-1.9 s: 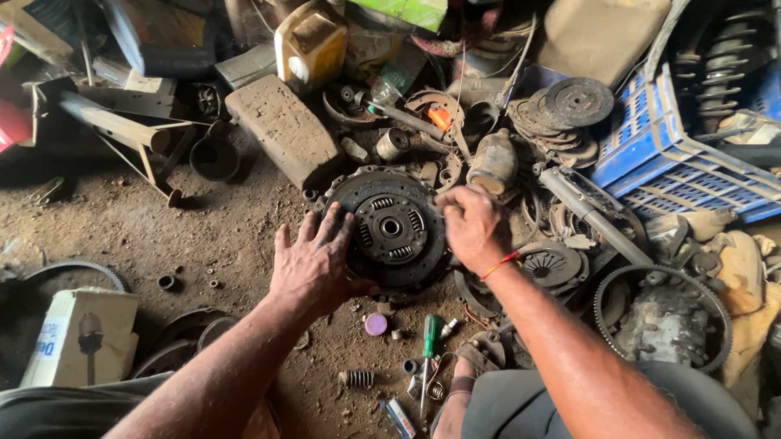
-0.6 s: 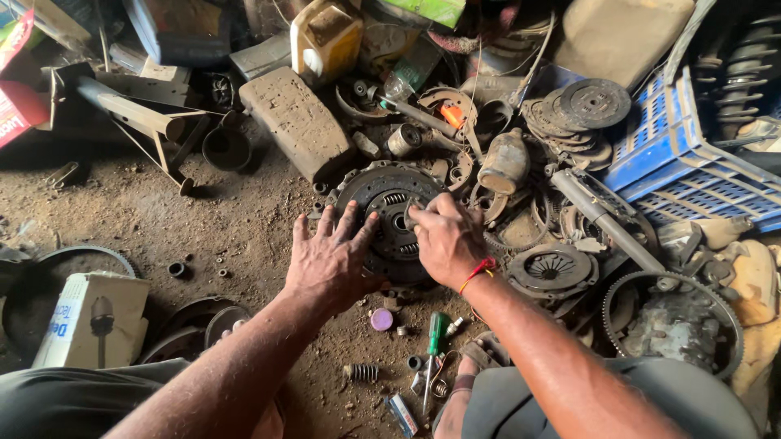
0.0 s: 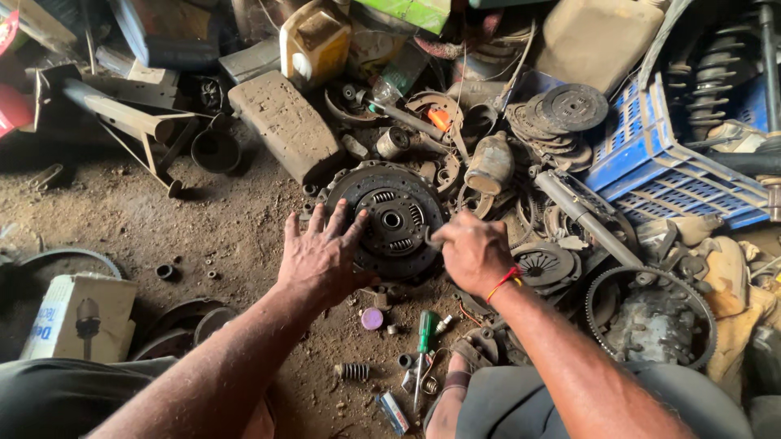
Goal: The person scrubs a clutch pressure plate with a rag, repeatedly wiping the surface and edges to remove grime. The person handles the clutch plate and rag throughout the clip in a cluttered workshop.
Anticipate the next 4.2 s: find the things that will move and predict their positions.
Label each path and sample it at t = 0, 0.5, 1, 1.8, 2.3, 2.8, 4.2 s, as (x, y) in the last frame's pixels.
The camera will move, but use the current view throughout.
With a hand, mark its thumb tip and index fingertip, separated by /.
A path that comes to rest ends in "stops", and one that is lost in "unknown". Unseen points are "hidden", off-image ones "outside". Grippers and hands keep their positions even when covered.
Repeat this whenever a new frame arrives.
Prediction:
dirty grey-brown rag: (434, 240) (421, 237) (393, 240) (418, 258) (422, 251) (426, 233) (376, 211)
right hand: (448, 240)/(432, 237) (426, 258)/(413, 235) (399, 263)/(387, 237) (429, 265)/(412, 257) (426, 262)/(417, 253) (435, 235)/(425, 231) (381, 213)/(383, 209)

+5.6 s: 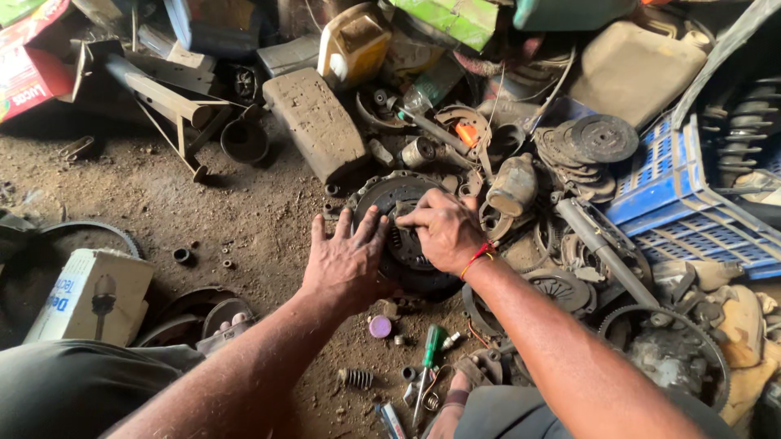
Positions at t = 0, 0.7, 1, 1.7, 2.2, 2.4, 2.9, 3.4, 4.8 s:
dirty grey-brown rag: (404, 211) (432, 211) (430, 205) (420, 250) (480, 226) (435, 206) (432, 184) (418, 187) (406, 215)
left hand: (400, 297)/(381, 217) (404, 295)/(386, 215) (404, 295)/(385, 215) (406, 293)/(385, 214) (407, 293)/(389, 214) (408, 294)/(405, 222) (409, 293)/(407, 225) (413, 292)/(408, 223) (414, 287)/(411, 231)
right hand: (421, 226)/(404, 227) (440, 217)/(421, 221) (440, 221)/(420, 221) (428, 260)/(416, 262) (480, 221)/(470, 215) (450, 215)/(437, 214) (443, 189)/(428, 196) (436, 191)/(416, 197) (421, 230)/(401, 227)

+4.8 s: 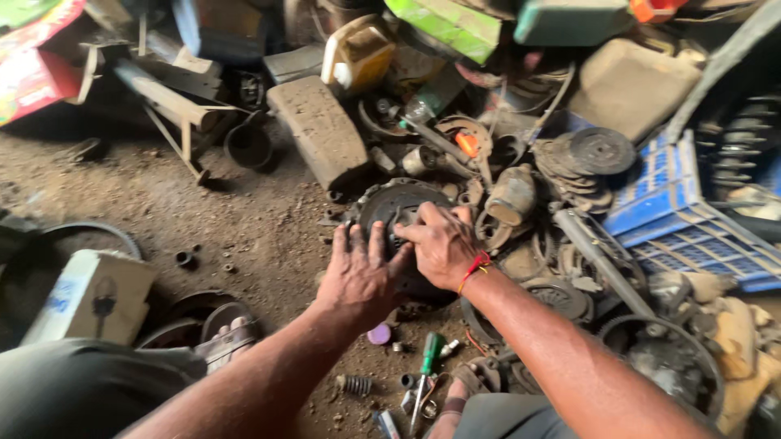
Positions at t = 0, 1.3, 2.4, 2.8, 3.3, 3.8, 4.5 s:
dirty grey-brown rag: (404, 223) (432, 210) (432, 221) (439, 216) (447, 253) (435, 226) (500, 259)
left hand: (411, 295)/(408, 239) (404, 300)/(405, 240) (409, 298)/(404, 237) (407, 294)/(409, 235) (406, 297)/(404, 237) (405, 300)/(404, 242) (450, 410)/(455, 342)
right hand: (418, 238)/(398, 235) (442, 226)/(423, 222) (447, 222)/(434, 215) (450, 229)/(438, 221) (450, 265)/(441, 256) (437, 243)/(430, 237) (497, 260)/(485, 242)

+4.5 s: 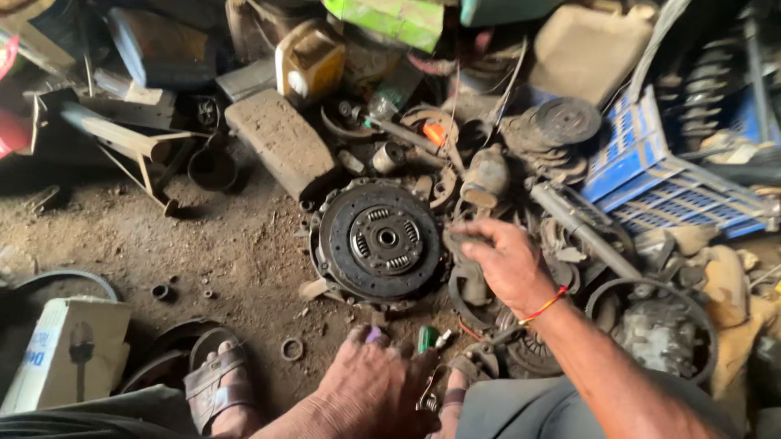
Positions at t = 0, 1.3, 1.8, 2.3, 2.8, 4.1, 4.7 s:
dirty grey-brown rag: (465, 248) (446, 244) (420, 300) (439, 287) (471, 219) (412, 248) (409, 251)
left hand: (430, 404)/(430, 336) (429, 233)/(417, 248) (420, 289)/(405, 308) (439, 309)/(426, 300) (418, 271)/(400, 277) (425, 239)/(420, 229) (405, 200)/(405, 211)
right hand: (462, 249)/(449, 233) (467, 230)/(462, 215) (428, 315)/(401, 307) (456, 285)/(436, 277) (510, 206)/(493, 200) (428, 263)/(399, 230) (455, 224)/(435, 216)

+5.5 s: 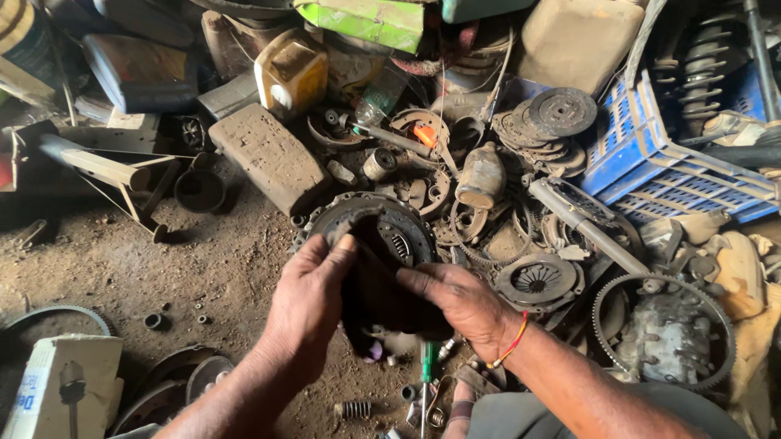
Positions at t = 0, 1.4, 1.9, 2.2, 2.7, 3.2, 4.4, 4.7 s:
dirty grey-brown rag: (384, 288) (430, 298) (373, 309) (465, 230) (429, 246) (410, 266) (382, 255) (455, 203)
left hand: (346, 241)/(362, 244) (415, 311)/(412, 330) (349, 256)/(351, 256) (433, 386)/(419, 378) (351, 359)/(343, 333) (335, 328)/(359, 274) (333, 340)/(354, 274) (333, 332)/(361, 279)
right hand: (407, 279)/(388, 286) (453, 232)/(431, 237) (414, 303)/(402, 298) (491, 219)/(484, 204) (431, 277)/(430, 265) (434, 322)/(430, 304) (417, 289)/(416, 280) (453, 209)/(449, 194)

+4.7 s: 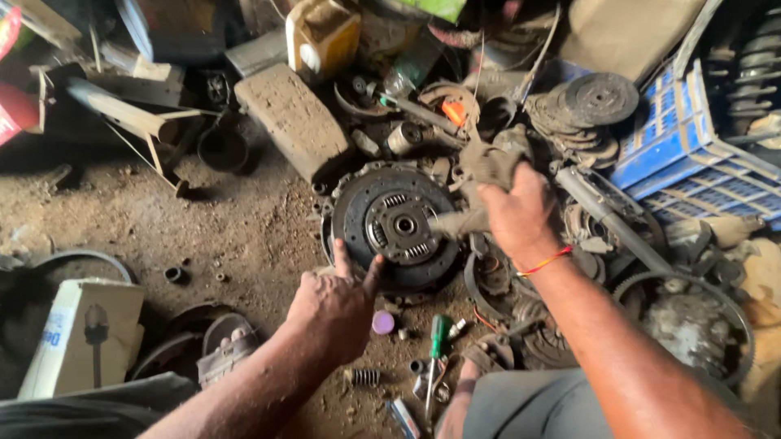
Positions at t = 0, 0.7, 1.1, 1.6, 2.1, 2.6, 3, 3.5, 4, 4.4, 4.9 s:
dirty grey-brown rag: (482, 183) (460, 198) (423, 201) (414, 197) (397, 205) (408, 201) (397, 210) (421, 214) (418, 202) (411, 213) (413, 206)
left hand: (349, 300)/(380, 251) (353, 304)/(379, 254) (352, 302)/(381, 256) (354, 307)/(379, 254) (358, 306)/(381, 254) (355, 308)/(377, 253) (361, 305)/(380, 252) (355, 301)/(381, 255) (357, 305)/(378, 253) (371, 309)/(377, 249) (376, 311)/(372, 250)
right hand: (479, 188)/(476, 173) (458, 176)/(461, 181) (417, 223)/(423, 214) (416, 223)/(422, 217) (423, 227)/(409, 220) (424, 232)/(426, 221) (404, 246)/(408, 238) (445, 232)/(449, 231) (424, 223)/(434, 206) (436, 243)/(432, 227) (411, 237)/(413, 238)

